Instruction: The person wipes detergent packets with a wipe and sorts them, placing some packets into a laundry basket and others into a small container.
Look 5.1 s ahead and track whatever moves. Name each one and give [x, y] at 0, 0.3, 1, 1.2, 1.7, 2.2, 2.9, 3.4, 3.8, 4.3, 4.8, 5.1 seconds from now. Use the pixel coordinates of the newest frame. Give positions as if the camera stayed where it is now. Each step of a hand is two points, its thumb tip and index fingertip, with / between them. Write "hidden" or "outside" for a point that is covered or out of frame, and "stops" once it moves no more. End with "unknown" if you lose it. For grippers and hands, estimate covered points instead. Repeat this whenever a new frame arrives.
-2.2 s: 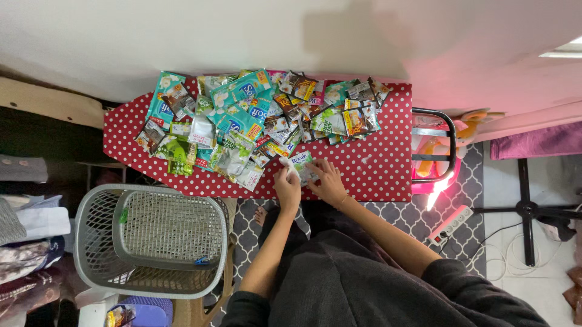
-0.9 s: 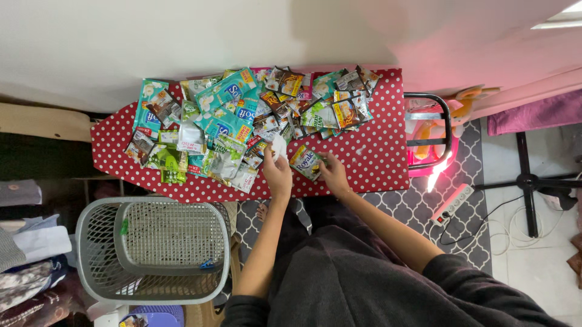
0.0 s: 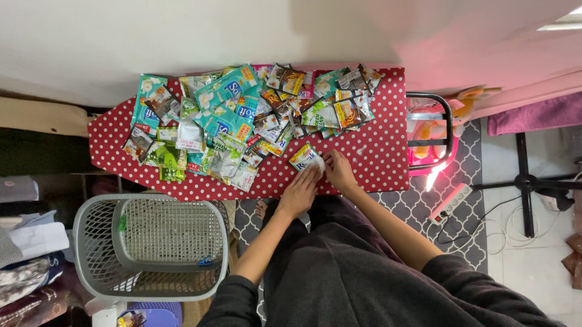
white wipe: [315, 166] [294, 155] [317, 160] [295, 162] [289, 150] [309, 199] stops
green and yellow Royale sachet: [306, 159] [310, 159] [308, 154] [309, 156] [314, 144] [279, 169] [211, 263] outside outside outside stops
left hand: [316, 190]/[318, 170] [300, 176]/[298, 158] [317, 182]/[318, 164] [302, 181]/[302, 163] [296, 161]/[295, 153] [264, 173]/[255, 161] [196, 284]/[197, 280] outside outside outside outside outside
right hand: [326, 164]/[326, 157] [325, 166]/[327, 159] [326, 163]/[327, 157] [324, 162]/[324, 158] [323, 153]/[324, 154] [290, 173]/[287, 165] [215, 261]/[209, 255] outside outside outside outside outside

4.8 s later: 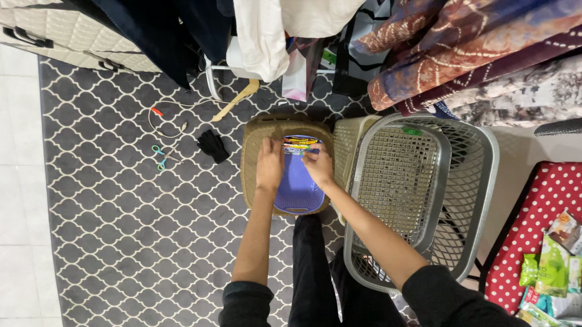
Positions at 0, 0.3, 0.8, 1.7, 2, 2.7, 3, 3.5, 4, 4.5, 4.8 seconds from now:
green and yellow Royale sachet: [296, 149] [295, 150] [294, 153] [297, 161] [297, 161] hidden hidden hidden hidden hidden hidden
left hand: [283, 149]/[282, 141] [281, 150]/[279, 146] [279, 151]/[277, 146] [379, 297]/[388, 293] outside outside outside outside outside outside outside
right hand: [306, 156]/[311, 148] [306, 156]/[310, 147] [304, 158]/[311, 150] [422, 281]/[420, 271] outside outside outside outside outside outside outside

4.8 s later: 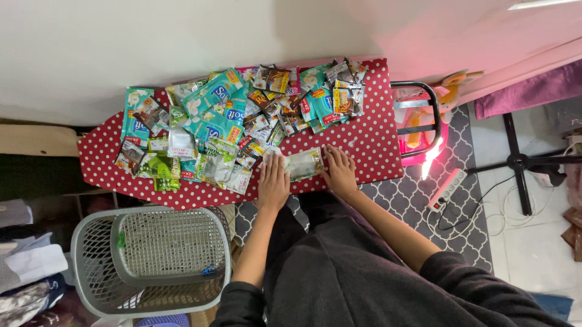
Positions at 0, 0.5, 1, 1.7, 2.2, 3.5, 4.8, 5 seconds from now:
white wipe: [272, 153] [271, 171] [267, 170] [307, 163] [310, 155] [269, 170] [292, 179] [295, 181]
long green and white detergent packet: [299, 164] [296, 169] [298, 164] [292, 164] [292, 164] [308, 170] [219, 234] [193, 267]
left hand: [288, 173]/[281, 154] [283, 188]/[282, 174] [275, 177]/[273, 167] [313, 180]/[314, 164] [315, 173]/[311, 155] [275, 177]/[266, 163] [223, 240]/[223, 239] [197, 274]/[199, 271]
right hand: [318, 172]/[326, 148] [320, 172]/[326, 148] [319, 159]/[323, 158] [318, 177]/[316, 152] [318, 178]/[319, 151] [324, 163]/[326, 158] [246, 210]/[245, 205] [225, 237]/[224, 231]

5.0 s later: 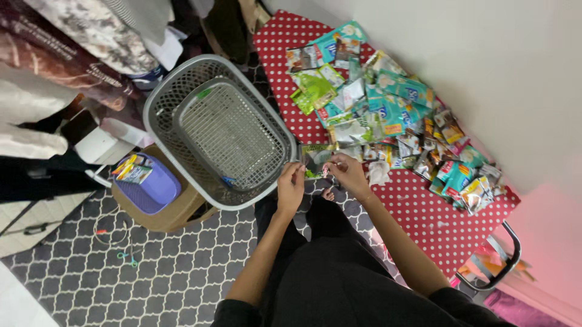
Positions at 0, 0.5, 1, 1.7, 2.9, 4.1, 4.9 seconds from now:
white wipe: [378, 173] [378, 173] [378, 173] [378, 173] [378, 173] [378, 173] [347, 167]
long green and white detergent packet: [316, 161] [239, 177] [222, 186] [224, 186] [223, 185] [225, 170] [225, 170]
left hand: [304, 168]/[303, 167] [221, 180]/[222, 178] [210, 189]/[212, 190] [219, 191]/[213, 186] [223, 199]/[216, 194] [229, 185]/[231, 180] [353, 186]/[363, 178]
right hand: [330, 166]/[330, 162] [248, 171]/[250, 170] [228, 179]/[230, 179] [231, 180]/[232, 179] [231, 182]/[231, 182] [231, 171]/[228, 169] [380, 185]/[387, 175]

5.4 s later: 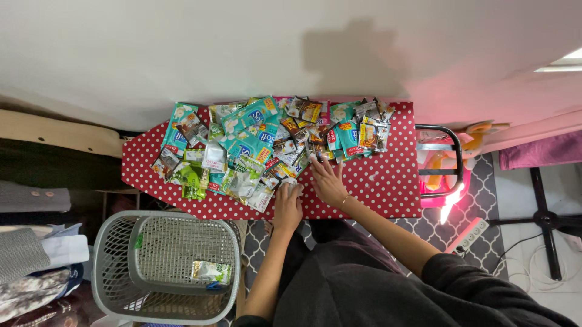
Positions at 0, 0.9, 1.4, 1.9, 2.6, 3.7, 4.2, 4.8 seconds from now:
white wipe: [289, 183] [320, 178] [311, 184] [309, 190] [312, 200] [319, 173] [319, 169] [294, 178]
brown and yellow Royale sachet: [319, 152] [323, 177] [321, 179] [320, 178] [321, 175] [317, 176] [316, 176] [312, 182]
left hand: [298, 200]/[300, 186] [318, 192]/[324, 180] [315, 196]/[316, 184] [309, 202]/[313, 192] [312, 196]/[313, 200] [324, 194]/[325, 178] [323, 191]/[324, 174] [309, 196]/[309, 183]
right hand: [314, 182]/[313, 167] [330, 196]/[330, 169] [327, 194]/[330, 168] [326, 194]/[330, 167] [327, 185]/[333, 165] [328, 188]/[329, 167] stops

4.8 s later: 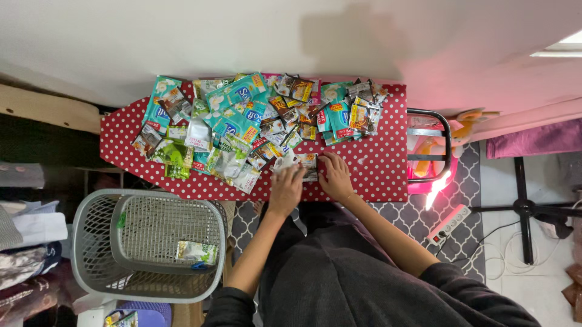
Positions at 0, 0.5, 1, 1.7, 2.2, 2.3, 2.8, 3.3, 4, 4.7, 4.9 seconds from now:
white wipe: [286, 163] [295, 176] [295, 176] [295, 176] [295, 176] [295, 176] hidden hidden hidden hidden hidden
brown and yellow Royale sachet: [306, 167] [314, 171] [317, 176] [259, 206] [175, 321] outside outside outside outside outside outside
left hand: [302, 181]/[302, 168] [322, 205]/[324, 182] [323, 183]/[315, 169] [252, 211]/[254, 206] [172, 325]/[167, 325] outside outside outside outside outside outside
right hand: [320, 175]/[321, 156] [323, 163]/[328, 164] [324, 160]/[324, 163] [276, 198]/[278, 197] [196, 294]/[196, 289] [182, 313]/[181, 307] outside outside outside outside outside

